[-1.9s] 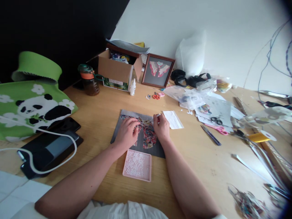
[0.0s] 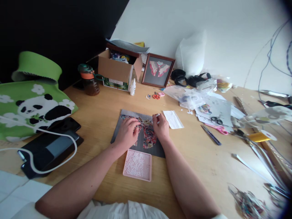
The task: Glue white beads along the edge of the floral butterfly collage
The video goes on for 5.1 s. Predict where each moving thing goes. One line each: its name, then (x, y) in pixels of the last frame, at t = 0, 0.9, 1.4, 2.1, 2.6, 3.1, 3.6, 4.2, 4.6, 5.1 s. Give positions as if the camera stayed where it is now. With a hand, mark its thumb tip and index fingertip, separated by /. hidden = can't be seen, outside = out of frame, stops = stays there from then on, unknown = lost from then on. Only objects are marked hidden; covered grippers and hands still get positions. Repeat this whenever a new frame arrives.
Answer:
white bead picker pencil: (157, 115) (159, 115) (158, 115) (152, 133) (152, 133) (154, 153) (149, 154) stops
left hand: (136, 127)/(141, 125) (136, 127)/(141, 125) (142, 126)/(146, 124) (150, 135)/(157, 132) (151, 137)/(158, 132) (145, 135)/(152, 131) (144, 137)/(150, 131) stops
right hand: (154, 116)/(154, 120) (160, 112)/(158, 117) (161, 109)/(160, 115) (150, 129)/(153, 130) (153, 128)/(153, 129) (151, 154)/(150, 158) (149, 154)/(149, 161) (147, 154)/(147, 159) stops

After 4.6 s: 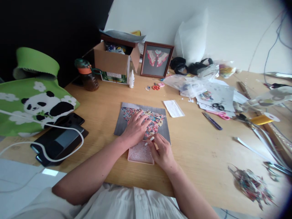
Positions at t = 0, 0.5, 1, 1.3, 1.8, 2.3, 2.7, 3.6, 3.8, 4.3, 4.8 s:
white bead picker pencil: (150, 141) (150, 140) (152, 139) (157, 134) (165, 105) (163, 105) (162, 105) (161, 105) (161, 106) (161, 106) (168, 109)
right hand: (149, 141)/(149, 145) (149, 141)/(149, 145) (152, 138)/(151, 143) (157, 131)/(156, 137) (163, 104)/(162, 110) (160, 104)/(161, 111) (159, 105)/(160, 110) (159, 105)/(159, 110) (159, 105)/(159, 111) (160, 105)/(160, 110) (167, 107)/(167, 114)

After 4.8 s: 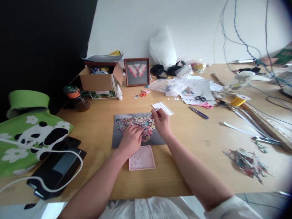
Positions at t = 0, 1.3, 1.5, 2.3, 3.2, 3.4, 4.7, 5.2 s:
white bead picker pencil: (154, 112) (149, 144) (149, 144) (151, 141) (148, 144) (148, 145) (152, 109) (151, 109)
right hand: (153, 110)/(155, 117) (148, 143)/(151, 148) (148, 143)/(150, 147) (150, 138)/(155, 145) (147, 143)/(151, 149) (147, 144)/(149, 150) (150, 108)/(152, 114) (149, 109)/(152, 114)

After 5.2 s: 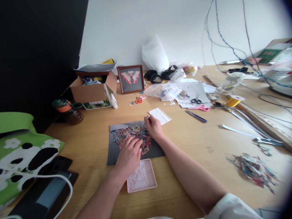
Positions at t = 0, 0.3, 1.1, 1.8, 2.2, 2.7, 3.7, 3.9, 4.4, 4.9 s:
white bead picker pencil: (148, 117) (147, 118) (147, 118) (147, 118) (147, 118) (147, 118) (147, 119) (149, 119) (156, 128) (157, 147)
left hand: (139, 147)/(143, 141) (140, 147)/(143, 141) (139, 147)/(143, 141) (139, 148)/(144, 142) (140, 148)/(144, 142) (139, 148)/(144, 142) (140, 148)/(144, 142) (139, 148)/(144, 141) (133, 143)/(138, 137) (138, 172)/(148, 155)
right hand: (145, 117)/(149, 123) (145, 118)/(148, 124) (144, 119)/(148, 124) (144, 119)/(148, 124) (144, 119)/(147, 124) (145, 119)/(148, 124) (145, 119)/(148, 125) (147, 119)/(150, 125) (153, 126)/(153, 132) (156, 146)/(155, 150)

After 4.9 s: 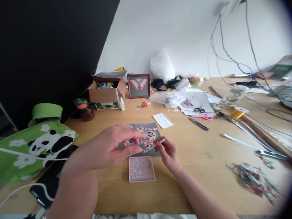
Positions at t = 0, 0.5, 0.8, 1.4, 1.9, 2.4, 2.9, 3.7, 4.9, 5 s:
white bead picker pencil: (158, 144) (149, 152) (148, 153) (146, 155) (147, 155) (147, 155) (147, 155) (149, 152) (152, 120) (152, 120)
left hand: (142, 148)/(150, 140) (131, 136)/(135, 127) (124, 128)/(126, 119) (124, 127)/(125, 119) (128, 130)/(129, 122) (131, 135)/(134, 126) (133, 133)/(133, 127) (133, 132)/(132, 126) (131, 130)/(131, 125) (131, 130)/(131, 125)
right hand: (157, 142)/(156, 146) (147, 151)/(149, 155) (146, 152)/(148, 156) (146, 154)/(147, 158) (146, 154)/(146, 158) (146, 154)/(145, 157) (146, 154)/(147, 158) (148, 149)/(148, 154) (151, 119)/(152, 125) (151, 120)/(152, 125)

